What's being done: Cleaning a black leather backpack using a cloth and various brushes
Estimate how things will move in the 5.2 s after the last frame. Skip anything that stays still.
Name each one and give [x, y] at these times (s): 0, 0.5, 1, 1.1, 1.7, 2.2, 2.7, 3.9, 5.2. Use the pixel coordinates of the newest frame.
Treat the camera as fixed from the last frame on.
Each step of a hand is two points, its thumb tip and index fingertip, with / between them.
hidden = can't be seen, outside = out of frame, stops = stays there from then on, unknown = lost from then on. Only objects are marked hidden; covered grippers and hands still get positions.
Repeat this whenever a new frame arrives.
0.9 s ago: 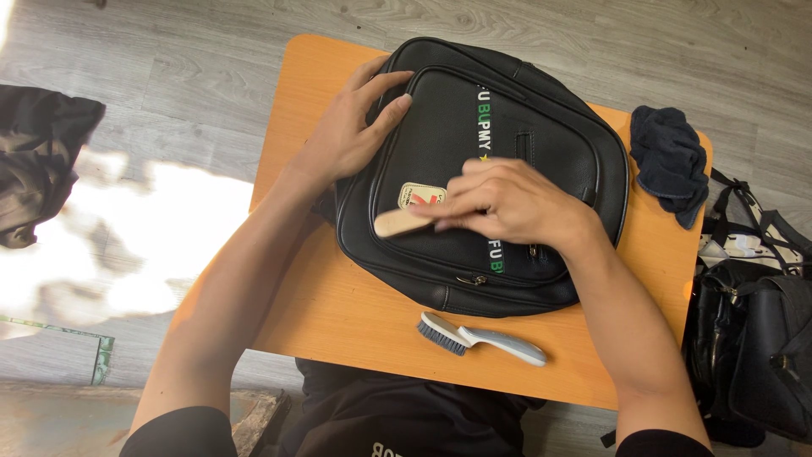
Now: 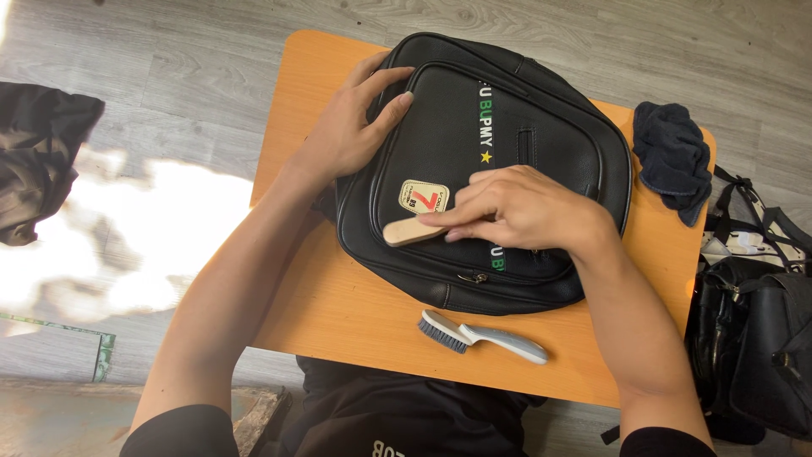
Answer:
small wooden brush: [415, 230] [426, 169] [425, 186] [429, 203] [437, 178] [448, 173] [458, 142] [451, 106] [483, 124]
right hand: [449, 229]/[416, 216] [460, 182]/[433, 167] [462, 200]/[431, 181] [464, 208]/[432, 189] [473, 190]/[444, 167] [486, 184]/[461, 160] [489, 173]/[465, 146] [477, 135]/[464, 105] [517, 141]/[494, 120]

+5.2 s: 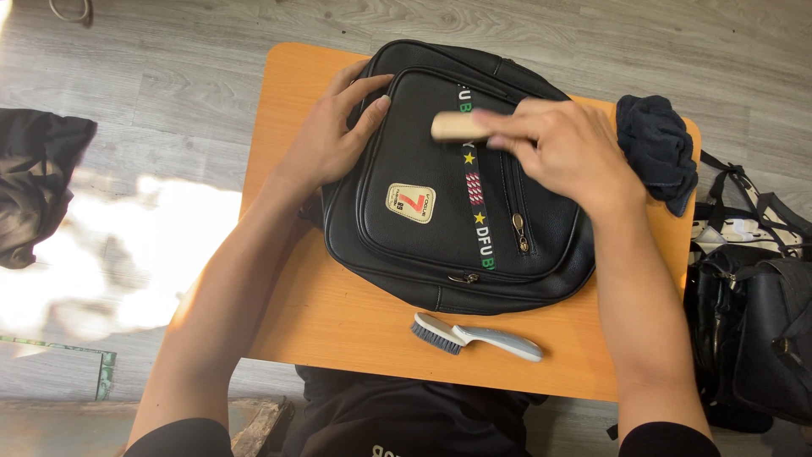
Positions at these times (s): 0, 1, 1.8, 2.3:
small wooden brush: [463, 126] [450, 155] [437, 182] [446, 220]
right hand: [497, 141]/[473, 121] [485, 173]/[456, 153] [475, 180]/[440, 166] [483, 202]/[454, 197]

